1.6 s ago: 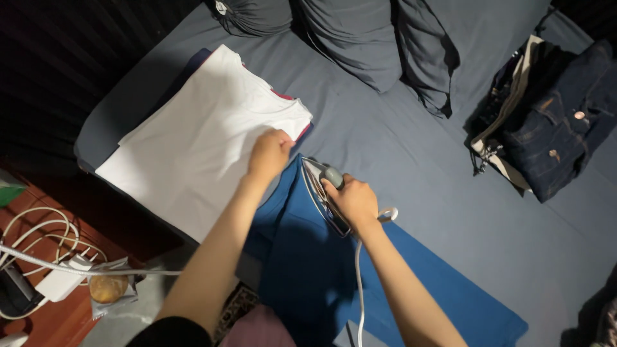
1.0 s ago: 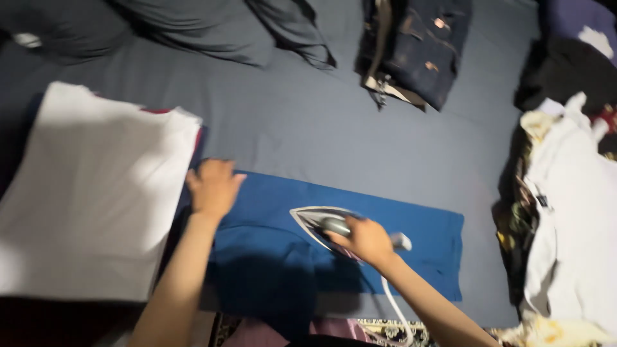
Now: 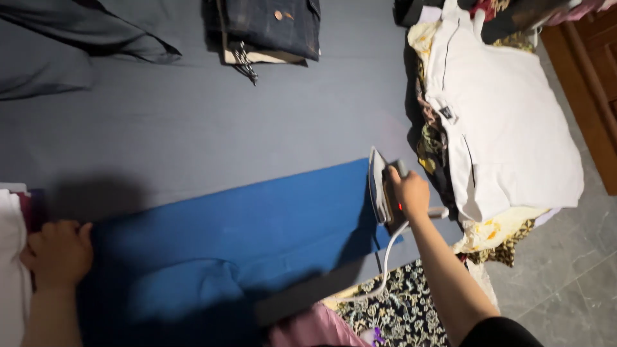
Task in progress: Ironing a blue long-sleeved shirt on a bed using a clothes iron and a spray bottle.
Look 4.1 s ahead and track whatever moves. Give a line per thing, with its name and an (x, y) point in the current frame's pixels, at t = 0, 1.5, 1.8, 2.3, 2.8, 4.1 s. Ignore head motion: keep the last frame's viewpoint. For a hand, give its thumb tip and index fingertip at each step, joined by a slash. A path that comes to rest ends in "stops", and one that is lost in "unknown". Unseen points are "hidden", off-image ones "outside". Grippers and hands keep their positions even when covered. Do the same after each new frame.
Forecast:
clothes iron: (388, 191) (372, 235) (372, 235) (366, 237) (365, 247) (365, 247)
blue long-sleeved shirt: (236, 241) (236, 250) (228, 246) (220, 255) (229, 255) (225, 251)
left hand: (85, 234)/(72, 240) (125, 215)/(105, 223) (135, 209)/(115, 205) (206, 283)/(199, 291) (209, 287)/(208, 300) (71, 262)/(68, 257)
right hand: (387, 168)/(404, 182) (264, 206)/(271, 213) (263, 212)/(278, 202) (373, 243)/(372, 218) (273, 278)/(285, 257) (258, 253)/(275, 237)

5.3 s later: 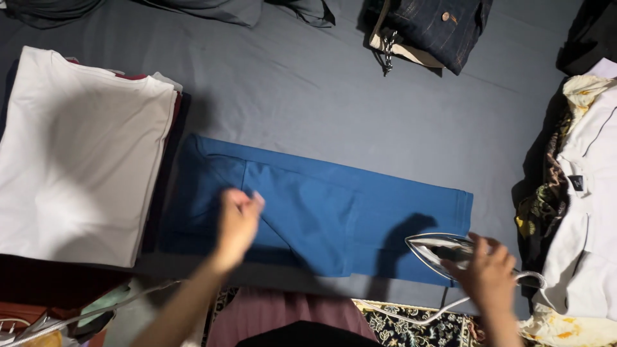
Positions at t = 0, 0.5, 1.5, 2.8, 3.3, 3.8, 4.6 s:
clothes iron: (453, 258) (364, 218) (303, 214) (393, 266) (271, 224) (454, 261) (539, 306)
left hand: (261, 196)/(249, 195) (311, 251)/(311, 251) (211, 212)/(211, 212) (250, 247)/(242, 238) (200, 224)/(189, 209) (283, 206)/(272, 174) (156, 266)/(152, 263)
right hand: (438, 258)/(462, 234) (353, 219)/(365, 199) (296, 198)/(317, 194) (390, 235)/(406, 235) (258, 207)/(278, 201) (453, 235)/(465, 242) (542, 310)/(545, 308)

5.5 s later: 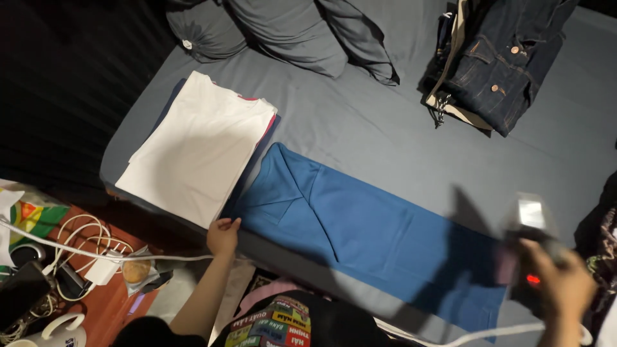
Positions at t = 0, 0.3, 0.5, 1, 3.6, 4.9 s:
clothes iron: (528, 260) (291, 214) (258, 189) (265, 206) outside (571, 236)
blue long-sleeved shirt: (366, 231) (371, 238) (373, 228) (373, 228) hidden (337, 185)
left hand: (239, 221)/(230, 224) (229, 216)/(228, 218) (219, 213)/(219, 214) (215, 210)/(218, 210) unknown
right hand: (537, 242)/(551, 249) (297, 219)/(312, 213) (259, 200)/(273, 194) (270, 203)/(286, 201) (593, 303)/outside (332, 192)/(320, 181)

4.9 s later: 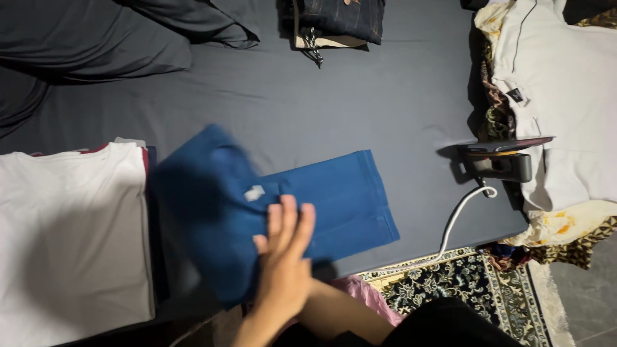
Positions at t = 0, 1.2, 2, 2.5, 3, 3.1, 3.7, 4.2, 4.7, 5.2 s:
clothes iron: (501, 160) (506, 167) (196, 310) (169, 251) (311, 201) (352, 200) (414, 218) (406, 218) (213, 274) (232, 314)
blue long-sleeved shirt: (260, 214) (317, 212) (285, 218) (285, 218) (281, 224) (289, 223) (208, 58) (267, 192) stops
left hand: (297, 258)/(296, 207) (243, 175)/(233, 186) (127, 262)/(158, 258) (231, 245)/(216, 237) (234, 223)/(218, 223) (238, 220)/(231, 220) (226, 96)/(218, 72) (309, 276)/(291, 252) (230, 274)/(215, 271) (226, 260)/(212, 249)
right hand: (266, 209)/(248, 203) (489, 183)/(506, 182) (232, 289)/(247, 270) (237, 207)/(261, 200) (311, 167)/(327, 168) (345, 167)/(362, 170) (387, 175)/(404, 182) (396, 177)/(408, 187) (239, 199)/(261, 196) (271, 225)/(289, 213)

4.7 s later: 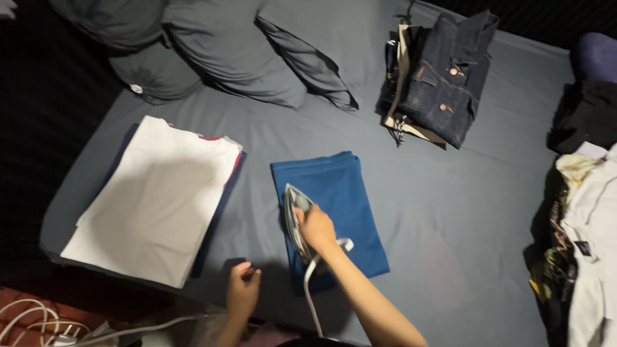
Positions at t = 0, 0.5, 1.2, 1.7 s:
clothes iron: (302, 224) (326, 252) (363, 230) (528, 257)
left hand: (260, 271)/(250, 264) (270, 251)/(263, 239) (326, 272)/(326, 241) (340, 266)/(357, 239)
right hand: (298, 208)/(313, 213) (317, 237)/(332, 234) (368, 213)/(379, 216) (521, 261)/(525, 261)

